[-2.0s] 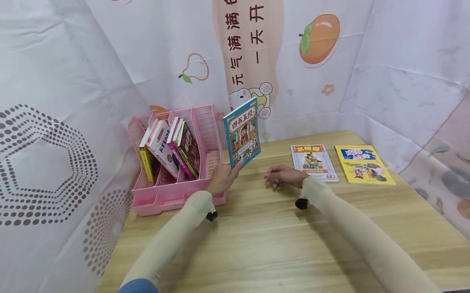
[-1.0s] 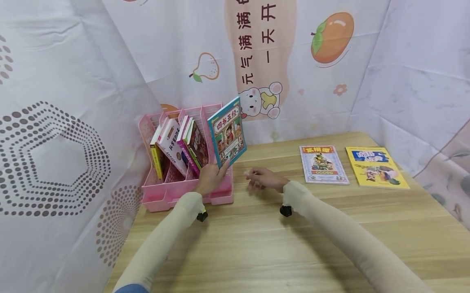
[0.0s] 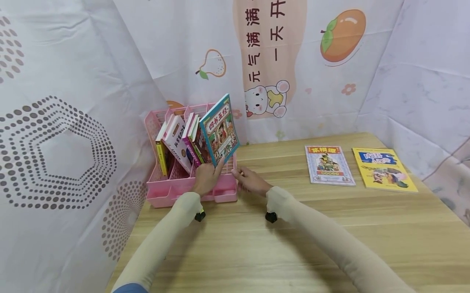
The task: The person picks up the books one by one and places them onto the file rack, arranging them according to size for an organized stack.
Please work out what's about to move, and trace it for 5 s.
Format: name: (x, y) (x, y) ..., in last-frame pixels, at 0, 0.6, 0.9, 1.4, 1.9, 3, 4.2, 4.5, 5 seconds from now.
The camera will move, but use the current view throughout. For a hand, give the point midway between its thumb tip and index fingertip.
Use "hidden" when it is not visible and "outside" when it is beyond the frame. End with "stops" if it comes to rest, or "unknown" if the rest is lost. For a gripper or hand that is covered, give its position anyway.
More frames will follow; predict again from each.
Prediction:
teal illustrated book: (220, 132) (213, 131) (210, 133) (212, 136) (216, 143) (218, 141) (219, 136) (227, 144) (227, 144)
left hand: (222, 168) (217, 166) (215, 165) (218, 162) (220, 156) (220, 154) (242, 153) (248, 156) (258, 159)
right hand: (238, 175) (238, 175) (238, 176) (238, 176) (240, 180) (237, 177) (257, 167) (266, 166) (280, 165)

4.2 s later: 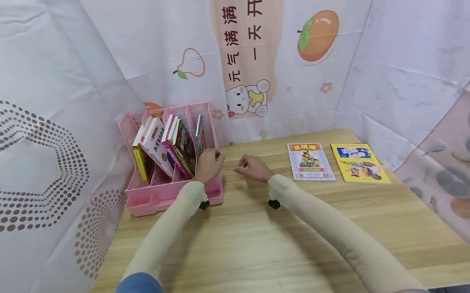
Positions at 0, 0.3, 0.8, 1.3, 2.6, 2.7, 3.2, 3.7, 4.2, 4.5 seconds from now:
teal illustrated book: (201, 138) (212, 148) stops
white book with red and yellow title: (310, 160) (310, 160) (310, 160) (310, 160) (310, 161) (310, 161) (308, 163) (301, 153) (303, 137) (296, 141)
left hand: (225, 154) (231, 156) (242, 160) (255, 163) (271, 169) (272, 168) (268, 172) (260, 176) (262, 171) (271, 167)
right hand: (241, 168) (250, 166) (264, 165) (281, 164) (326, 176) (327, 176) (327, 179) (320, 168) (318, 156) (312, 160)

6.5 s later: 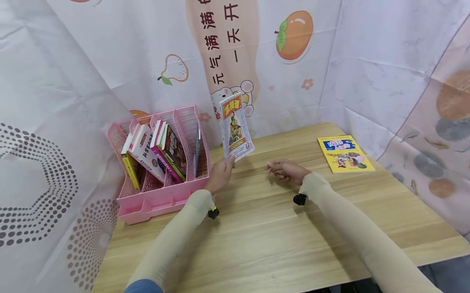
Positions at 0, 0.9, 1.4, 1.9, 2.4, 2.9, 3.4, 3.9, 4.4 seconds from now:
white book with red and yellow title: (236, 129) (198, 131) (186, 136) (181, 140) (184, 143) (183, 143) (188, 148) stops
left hand: (239, 162) (206, 160) (194, 166) (189, 168) (190, 168) (192, 162) (194, 160) (197, 158) (199, 155)
right hand: (272, 167) (264, 169) (258, 170) (246, 173) (220, 178) (211, 178) stops

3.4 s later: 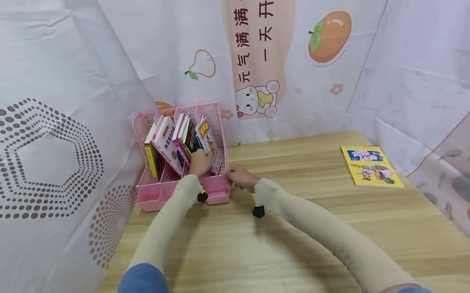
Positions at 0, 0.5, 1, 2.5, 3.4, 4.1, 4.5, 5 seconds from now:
left hand: (213, 156) (216, 155) (219, 152) (258, 159) (284, 163) (300, 169) (304, 172) (305, 175)
right hand: (229, 179) (230, 178) (231, 178) (271, 155) (309, 155) (350, 159) (384, 170) (391, 183)

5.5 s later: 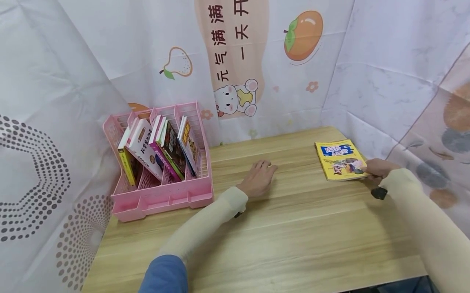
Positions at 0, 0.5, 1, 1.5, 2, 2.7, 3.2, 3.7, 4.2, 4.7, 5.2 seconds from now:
yellow book with blue title: (338, 150) (328, 140) (309, 143) (300, 146) (291, 156) (279, 147) (261, 137) (246, 132) (237, 133) (226, 131) (215, 131)
left hand: (279, 172) (276, 173) (284, 174) (296, 178) (301, 182) (282, 173) (265, 166) (253, 162) (243, 162) (234, 159) (223, 159)

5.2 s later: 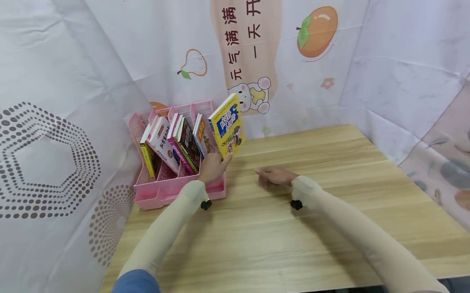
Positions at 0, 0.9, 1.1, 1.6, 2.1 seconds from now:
yellow book with blue title: (227, 128) (208, 128) (205, 131) (200, 134) (196, 136)
left hand: (234, 155) (217, 159) (215, 160) (210, 162) (205, 163)
right hand: (262, 178) (238, 175) (231, 172) (222, 171) (224, 171)

